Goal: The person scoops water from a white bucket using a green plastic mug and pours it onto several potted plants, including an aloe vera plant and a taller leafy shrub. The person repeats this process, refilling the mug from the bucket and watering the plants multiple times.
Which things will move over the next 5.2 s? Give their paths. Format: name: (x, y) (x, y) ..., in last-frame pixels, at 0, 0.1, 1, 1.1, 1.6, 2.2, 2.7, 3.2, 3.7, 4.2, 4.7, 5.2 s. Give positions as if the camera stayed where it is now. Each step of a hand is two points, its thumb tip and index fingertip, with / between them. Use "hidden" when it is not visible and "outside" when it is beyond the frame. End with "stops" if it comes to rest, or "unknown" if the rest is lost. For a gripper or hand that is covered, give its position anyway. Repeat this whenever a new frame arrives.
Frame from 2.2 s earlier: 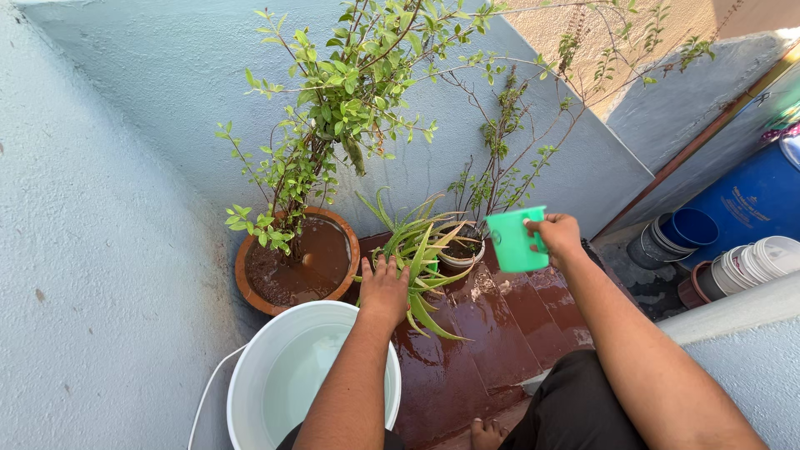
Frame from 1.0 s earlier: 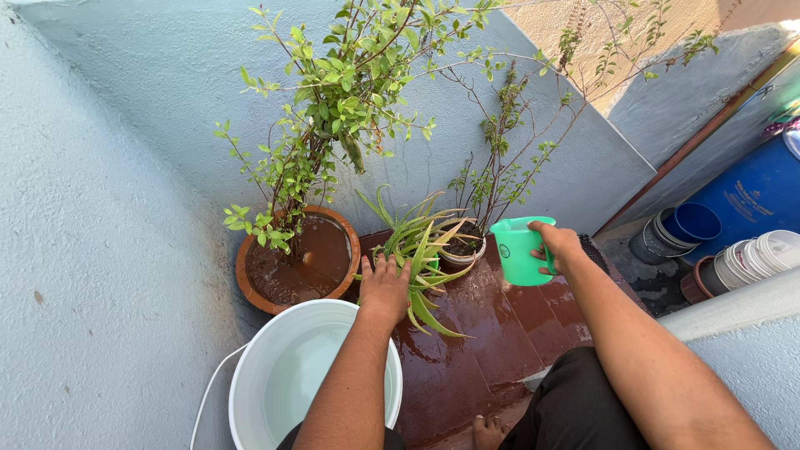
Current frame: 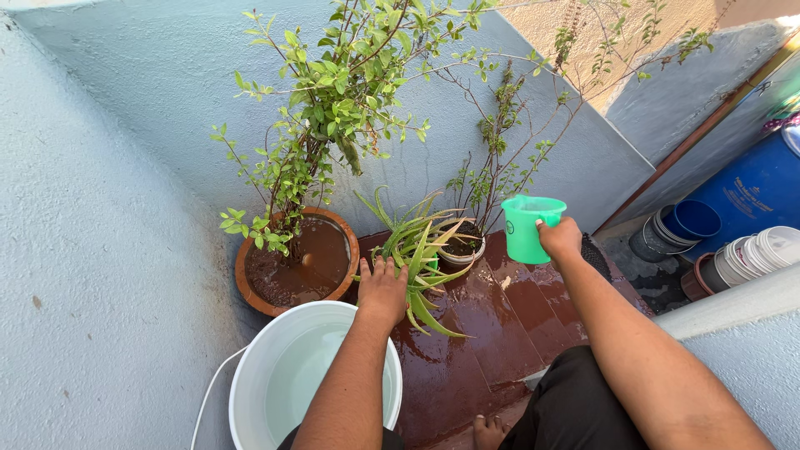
green plastic mug: (531, 229) (530, 237) (511, 263) (509, 277) (513, 223) (519, 208) (503, 287) (521, 206) (504, 240) (508, 280) (502, 253) (402, 252)
left hand: (396, 297)/(405, 264) (398, 301)/(404, 265) (404, 303)/(402, 267) (403, 303)/(403, 266) (404, 302)/(403, 267) (405, 304)/(403, 268) (407, 304)/(404, 268) (406, 305)/(404, 269) (407, 305)/(405, 270) (407, 306)/(405, 271) (406, 305)/(403, 270) (371, 284)/(356, 242)
right hand: (537, 224)/(547, 230) (533, 231)/(544, 238) (514, 248)/(524, 250) (512, 257)/(520, 262) (517, 225)/(531, 225) (524, 209)/(536, 210) (508, 257)/(513, 262) (516, 212)/(536, 209) (518, 220)/(526, 227) (507, 254)/(514, 260) (508, 227)/(519, 233) (417, 278)/(419, 252)

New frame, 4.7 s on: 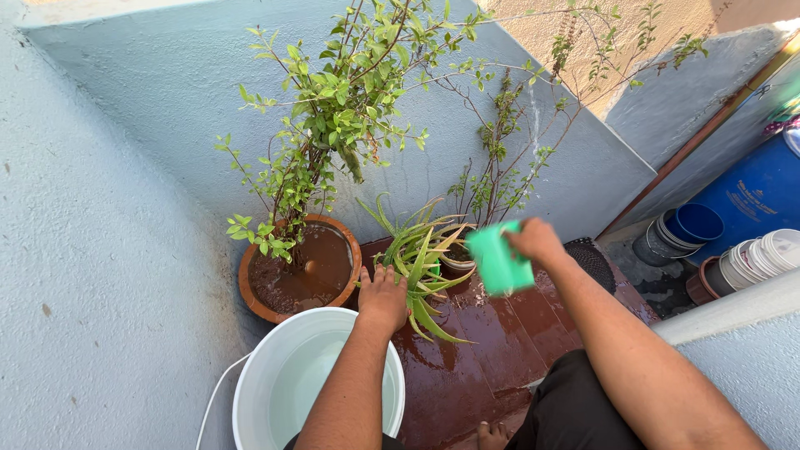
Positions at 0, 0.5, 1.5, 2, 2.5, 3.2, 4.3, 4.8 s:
green plastic mug: (500, 257) (401, 258) (366, 388) (356, 320) (501, 209) (525, 233) (531, 237) (540, 231)
left hand: (406, 310)/(402, 276) (371, 290)/(356, 248) (296, 335)/(279, 319) (314, 280)/(304, 265) (367, 276)/(354, 265) (381, 296)/(365, 266) (380, 294)/(364, 254) (379, 296)/(364, 262)
right hand: (506, 232)/(517, 238) (416, 283)/(418, 258) (387, 382)/(369, 370) (377, 303)/(379, 300) (518, 205)/(517, 214) (539, 215)/(537, 225) (547, 227)/(543, 234) (555, 224)/(553, 235)

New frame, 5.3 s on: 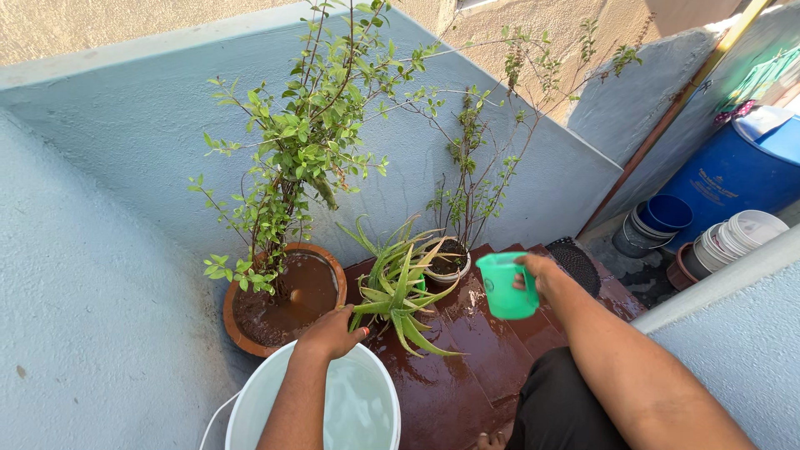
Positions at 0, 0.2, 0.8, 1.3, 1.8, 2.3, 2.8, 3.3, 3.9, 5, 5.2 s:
green plastic mug: (508, 285) (516, 235) (499, 287) (497, 259) (493, 260) (493, 274) (493, 239) (494, 302) (495, 215) (490, 283) (491, 297)
right hand: (516, 256)/(516, 263) (525, 229)/(521, 238) (504, 263)/(503, 273) (504, 256)/(502, 263) (504, 252)/(500, 260) (500, 259)/(497, 265) (505, 243)/(499, 251) (501, 278)/(498, 286) (503, 233)/(496, 240) (492, 261)/(497, 269) (488, 270)/(492, 278)

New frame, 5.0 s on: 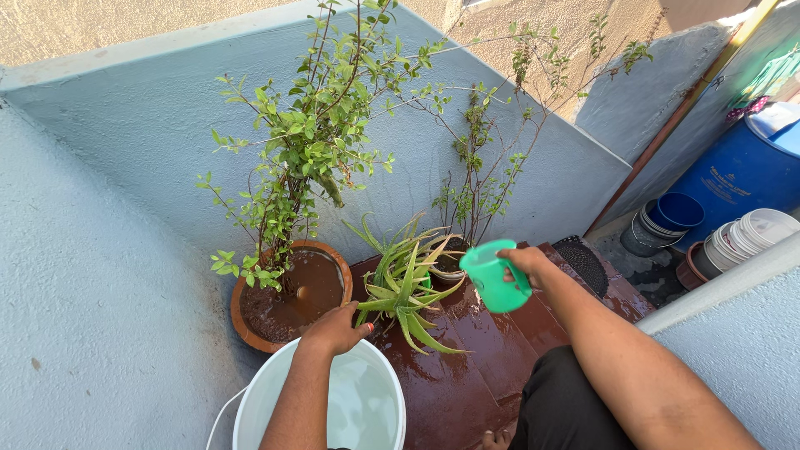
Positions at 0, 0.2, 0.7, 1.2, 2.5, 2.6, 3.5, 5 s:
green plastic mug: (496, 276) (497, 291) (490, 228) (495, 279) (446, 245) (434, 258) (491, 213) (517, 79)
left hand: (370, 328)/(352, 302) (370, 328)/(352, 302) (369, 329)/(352, 302) (370, 327)/(352, 300) (394, 293)/(401, 249) (402, 288)/(412, 249) (457, 230)/(474, 217) (393, 148)/(414, 148)
right hand: (499, 254)/(504, 263) (495, 263)/(498, 271) (503, 229)/(500, 239) (496, 265)/(501, 266) (475, 260)/(471, 245) (471, 272)/(462, 256) (501, 250)/(501, 201) (500, 105)/(550, 90)

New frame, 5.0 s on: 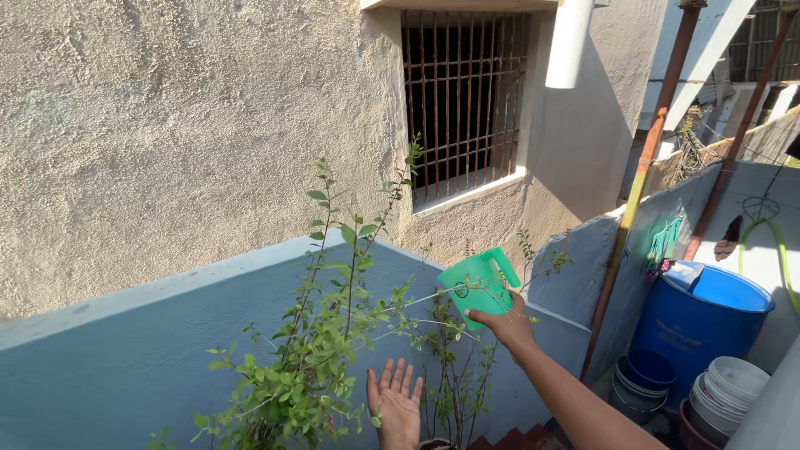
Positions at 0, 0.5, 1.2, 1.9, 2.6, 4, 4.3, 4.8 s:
green plastic mug: (479, 288) (479, 313) (472, 335) (495, 353) (515, 389) (489, 370) (494, 371) (490, 378)
left hand: (368, 369)/(390, 361) (385, 403)/(407, 398) (387, 416)/(399, 415) (387, 419)/(400, 419) (377, 429)/(394, 429) (389, 437)/(408, 446) (391, 435)/(399, 432) (394, 435)/(393, 432)
right hand: (469, 314)/(511, 293) (476, 338)/(504, 314) (469, 363)/(505, 332) (489, 383)/(529, 357) (507, 415)/(551, 392) (485, 405)/(526, 368) (488, 404)/(531, 373) (489, 413)/(527, 377)

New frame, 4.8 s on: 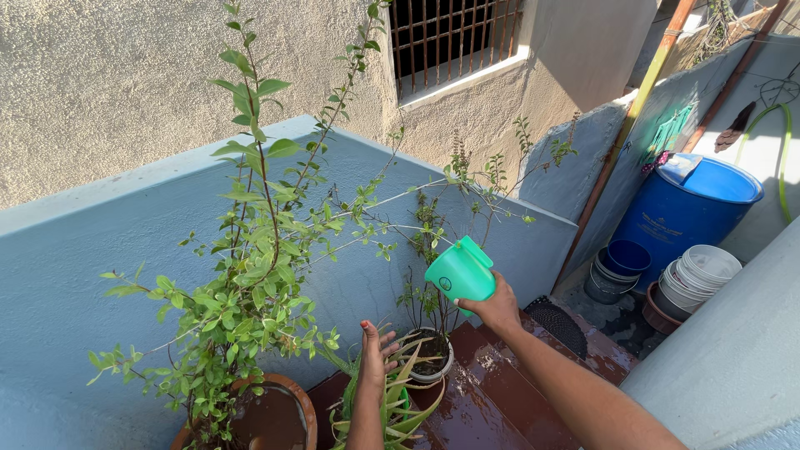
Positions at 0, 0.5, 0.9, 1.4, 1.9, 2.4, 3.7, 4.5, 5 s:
green plastic mug: (461, 273) (464, 272) (472, 271) (477, 273) (475, 279) (472, 282) (457, 306) (421, 322) (365, 368)
right hand: (459, 303)/(497, 270) (460, 302)/(497, 270) (465, 298)/(507, 271) (471, 300)/(512, 273) (470, 307)/(509, 277) (469, 312)/(507, 279) (467, 340)/(489, 289) (437, 354)/(448, 305) (388, 366)/(408, 368)

